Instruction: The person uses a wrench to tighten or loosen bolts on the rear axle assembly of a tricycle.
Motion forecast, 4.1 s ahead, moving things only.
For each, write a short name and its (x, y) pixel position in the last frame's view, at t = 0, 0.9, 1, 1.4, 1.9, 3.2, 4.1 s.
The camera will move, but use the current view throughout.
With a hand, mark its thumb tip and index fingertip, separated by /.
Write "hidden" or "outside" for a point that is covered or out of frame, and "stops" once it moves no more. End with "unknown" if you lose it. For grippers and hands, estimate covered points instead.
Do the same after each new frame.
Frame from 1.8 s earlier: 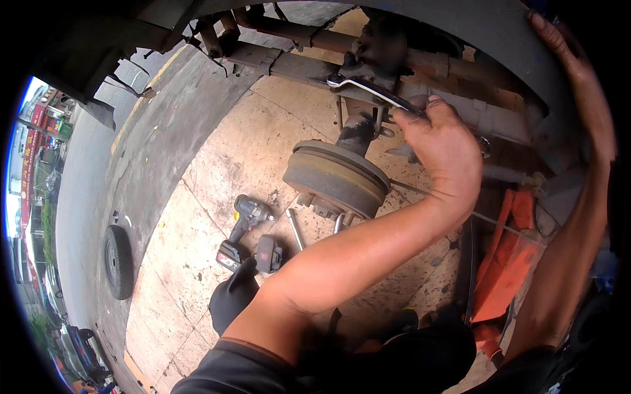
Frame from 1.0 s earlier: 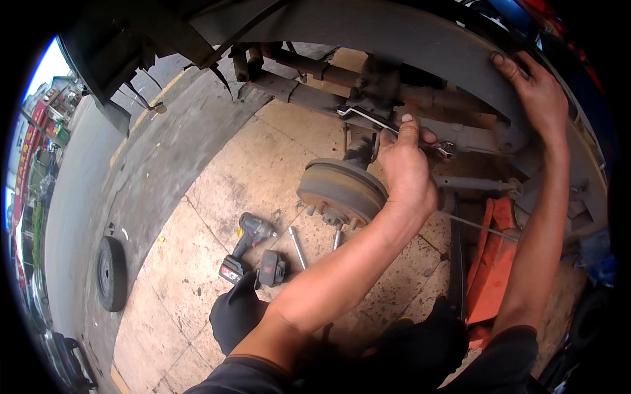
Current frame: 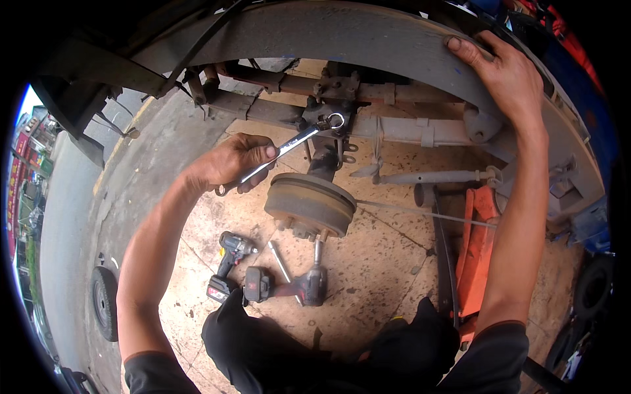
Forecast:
silver double-ended ring wrench: (281, 152) (285, 127) (283, 127) (277, 130) (273, 150) (397, 141) (282, 176)
left hand: (280, 147)/(265, 170) (283, 125)/(262, 137) (285, 132)/(267, 134) (274, 139)/(240, 148) (280, 155)/(245, 179) (420, 144)/(420, 147) (280, 193)/(273, 192)
right hand: (451, 49)/(481, 38) (452, 47)/(479, 42) (448, 47)/(479, 35) (447, 53)/(482, 41) (453, 38)/(480, 50) unknown

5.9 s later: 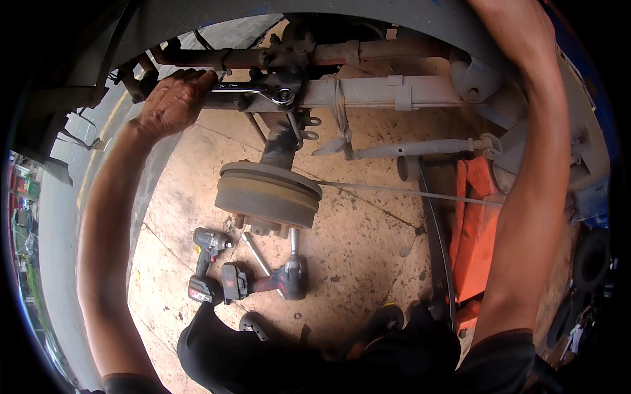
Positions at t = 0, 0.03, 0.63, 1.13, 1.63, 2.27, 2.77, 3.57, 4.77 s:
silver double-ended ring wrench: (229, 88) (228, 87) (244, 77) (246, 71) (248, 70) (229, 85) (221, 139) (317, 161) (226, 122)
left hand: (204, 86)/(207, 84) (206, 83)/(209, 82) (223, 74)/(232, 61) (216, 63)/(239, 53) (220, 66)/(233, 55) (206, 84)/(207, 82) (206, 166)/(190, 174) (353, 164)/(363, 179) (214, 138)/(200, 142)

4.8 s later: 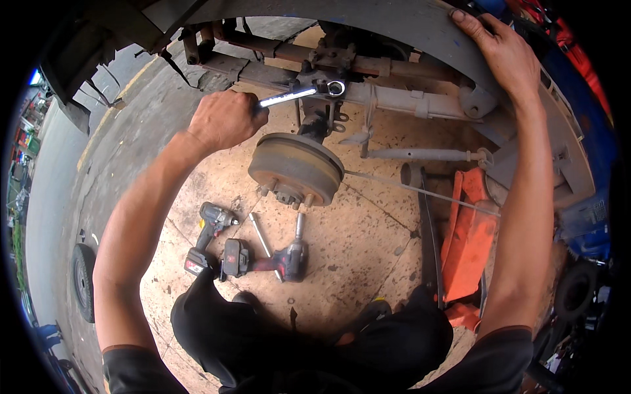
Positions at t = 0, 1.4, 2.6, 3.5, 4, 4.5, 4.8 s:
silver double-ended ring wrench: (273, 100) (278, 77) (285, 122) (399, 163) (268, 97) (286, 79) (288, 79)
left hand: (261, 111)/(245, 113) (262, 75)/(249, 78) (275, 138)/(273, 146) (401, 173)/(392, 183) (267, 103)/(253, 111) (290, 82)/(271, 81) (294, 81)/(272, 80)
right hand: (456, 21)/(483, 20) (454, 13)/(485, 34) unknown

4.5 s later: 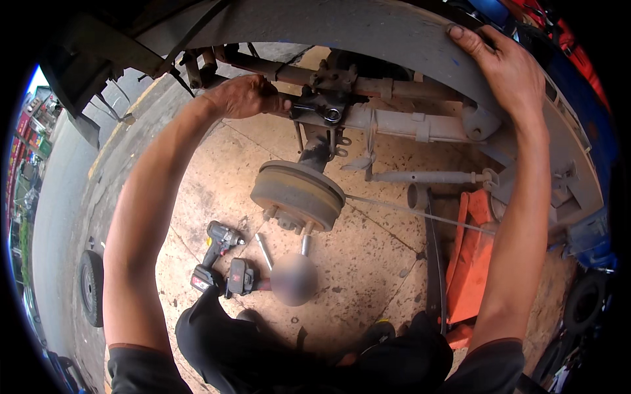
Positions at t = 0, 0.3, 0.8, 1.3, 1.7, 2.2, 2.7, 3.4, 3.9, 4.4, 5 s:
silver double-ended ring wrench: (289, 103) (291, 103) (285, 110) (266, 134) (328, 169) (400, 143) (264, 147) (278, 117) (294, 95) (308, 84) (304, 93)
left hand: (292, 107)/(274, 104) (295, 106)/(276, 103) (292, 110)/(268, 117) (257, 142)/(237, 163) (325, 182)/(332, 196) (429, 154)/(428, 161) (260, 161)/(250, 171) (265, 127)/(255, 122) (268, 85)/(267, 87) (285, 72)/(290, 66) (282, 76)/(276, 81)
right hand: (452, 36)/(479, 33) (455, 39)/(480, 36) (450, 37)/(480, 30) (451, 26)/(479, 43) (452, 33)/(486, 48) (453, 38)/(484, 36) (446, 44)/(476, 30) (342, 104)/(347, 115) (344, 108)/(347, 117) (344, 113)/(343, 122) (347, 110)/(349, 119)

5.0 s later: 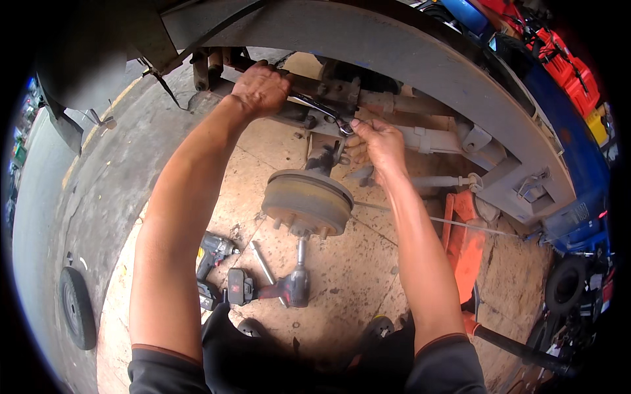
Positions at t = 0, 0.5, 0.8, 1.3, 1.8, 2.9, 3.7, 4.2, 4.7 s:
silver double-ended ring wrench: (308, 101) (294, 138) (286, 151) (314, 168) (389, 157) (289, 112) (293, 103) (281, 122) (291, 159)
left hand: (284, 84)/(275, 88) (263, 153)/(257, 152) (271, 173)/(260, 171) (310, 196)/(310, 208) (418, 169)/(413, 169) (250, 106)/(253, 105) (257, 90)/(266, 89) (246, 123)/(245, 125) (285, 184)/(284, 192)
right hand: (353, 121)/(352, 129) (356, 121)/(353, 134) (312, 130)/(291, 139) (313, 140)/(309, 155) (373, 147)/(375, 165) (307, 109)/(291, 114) (311, 107)/(295, 107) (301, 114)/(280, 110) (301, 123)/(292, 140)

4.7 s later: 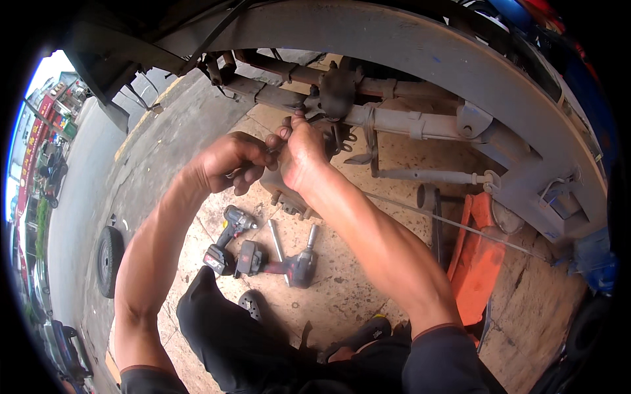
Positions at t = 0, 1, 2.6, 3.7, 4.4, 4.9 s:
silver double-ended ring wrench: (284, 141) (386, 151) (304, 92) (304, 92) (309, 142) (306, 154)
left hand: (271, 160)/(272, 167) (373, 193)/(378, 205) (277, 80)/(283, 77) (276, 83)/(280, 82) (289, 167)/(283, 169) (298, 165)/(303, 174)
right hand: (301, 110)/(288, 124) (366, 123)/(361, 142) (315, 91)/(307, 93) (282, 129)/(276, 129) (459, 11)/(481, 48) (434, 35)/(481, 61)

